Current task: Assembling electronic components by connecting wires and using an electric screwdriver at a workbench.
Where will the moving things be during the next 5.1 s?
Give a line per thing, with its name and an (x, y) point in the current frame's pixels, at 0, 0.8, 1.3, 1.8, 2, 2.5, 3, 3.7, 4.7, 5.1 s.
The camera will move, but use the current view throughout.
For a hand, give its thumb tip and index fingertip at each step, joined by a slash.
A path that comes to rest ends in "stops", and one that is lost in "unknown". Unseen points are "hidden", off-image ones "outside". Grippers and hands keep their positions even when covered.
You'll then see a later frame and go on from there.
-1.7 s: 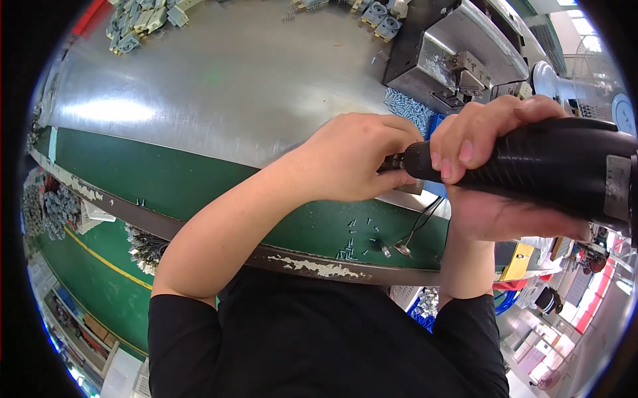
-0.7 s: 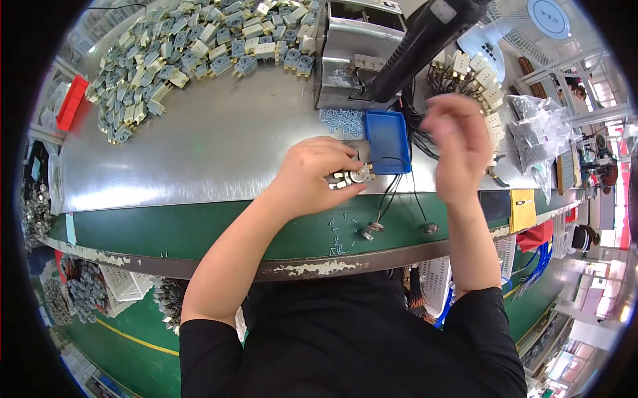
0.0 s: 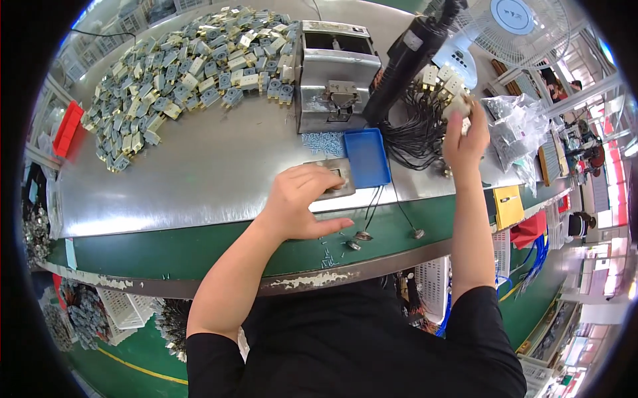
clear plastic bag of small metal parts: (501, 107) (501, 107) (501, 107) (502, 109) (504, 104) (553, 100) (594, 136) (441, 158) (460, 206) (456, 196)
left hand: (347, 220)/(342, 181) (332, 197)/(325, 184) (312, 191)/(298, 174) (307, 199)/(300, 174) (309, 197)/(300, 179) (358, 215)/(352, 192) (537, 200)/(511, 164) (499, 180)/(498, 167) (487, 241)/(461, 173) (498, 235)/(526, 197)
right hand: (450, 112)/(467, 93) (531, 155)/(538, 164) (535, 127)/(552, 137) (520, 102)/(526, 112) (524, 98)/(524, 102) (579, 94)/(574, 97) unknown

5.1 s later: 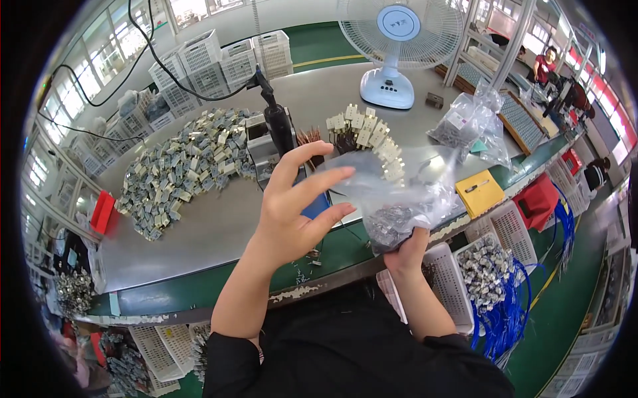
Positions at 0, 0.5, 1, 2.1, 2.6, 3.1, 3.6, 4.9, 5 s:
clear plastic bag of small metal parts: (399, 204) (398, 202) (411, 194) (363, 214) (356, 203) (334, 236) (306, 254) (350, 204) (354, 207)
left hand: (351, 211)/(345, 176) (325, 237)/(319, 225) (327, 182)/(306, 161) (328, 216)/(372, 203) (313, 209)/(357, 190) (330, 227)/(343, 216) (323, 226)/(338, 224) (319, 218)/(353, 202) (321, 218)/(354, 204)
right hand: (425, 212)/(407, 200) (444, 208)/(421, 191) (455, 212)/(439, 195) (403, 205)/(392, 188) (410, 183)/(392, 173) (351, 254)/(341, 231) (319, 253)/(311, 230) (411, 181)/(394, 165) (412, 183)/(395, 166)

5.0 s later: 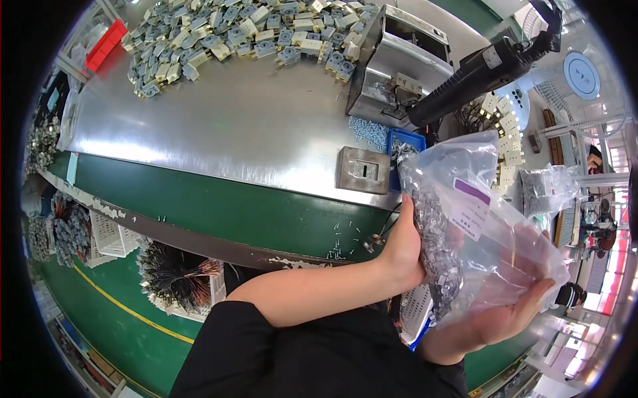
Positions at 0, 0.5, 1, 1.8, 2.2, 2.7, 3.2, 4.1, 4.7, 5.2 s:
clear plastic bag of small metal parts: (469, 227) (465, 246) (467, 238) (474, 240) (478, 239) (479, 230) (466, 246) (518, 289) (518, 318) (540, 325)
left hand: (406, 193)/(453, 206) (401, 184)/(445, 191) (404, 182)/(449, 184) (410, 181)/(447, 188) (411, 190)/(445, 190) (411, 174)/(448, 177) (412, 180)/(449, 185) (534, 268)/(533, 244) (539, 312)/(541, 304) (550, 318)/(546, 312)
right hand: (552, 279)/(543, 233) (535, 323)/(538, 276) (544, 308)/(545, 261) (547, 310)/(549, 270) (553, 304)/(559, 262) (556, 293)/(559, 251) (528, 330)/(532, 295) (498, 333)/(501, 294) (490, 302)/(491, 277) (494, 305)/(527, 294)

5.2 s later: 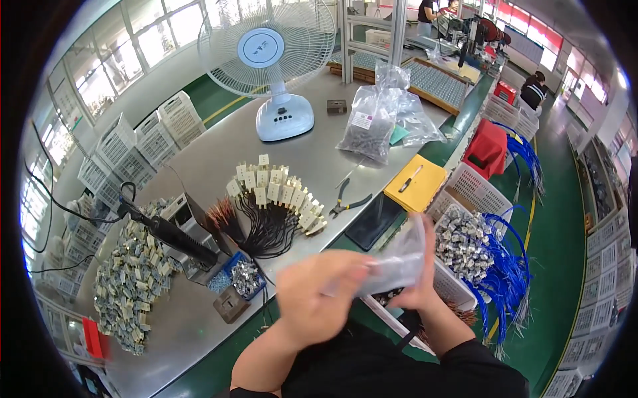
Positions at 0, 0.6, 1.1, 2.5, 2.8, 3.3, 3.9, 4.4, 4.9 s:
clear plastic bag of small metal parts: (394, 261) (352, 121) (343, 99) (291, 130) stops
left hand: (355, 266)/(359, 260) (267, 339)/(259, 327) (199, 353)/(205, 350) (248, 274)/(245, 264) (250, 304)/(233, 284) (262, 306)/(234, 284) (264, 299)/(235, 279) (266, 310)/(241, 287) (267, 310)/(240, 290)
right hand: (375, 278)/(412, 221) (352, 102)/(351, 101) (354, 69)/(368, 63) (261, 272)/(253, 264) (264, 278)/(250, 266) (265, 288)/(245, 266) (257, 286)/(240, 262) (257, 290)/(239, 268) (252, 288)/(235, 267)

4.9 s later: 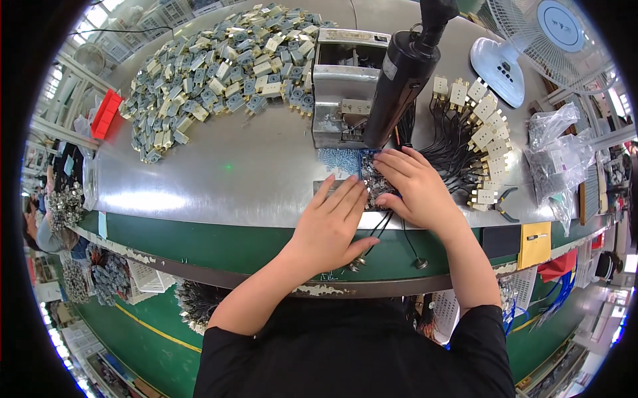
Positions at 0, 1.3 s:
left hand: (374, 241)/(363, 195) (371, 217)/(356, 170)
right hand: (378, 204)/(378, 164) (389, 243)/(394, 190)

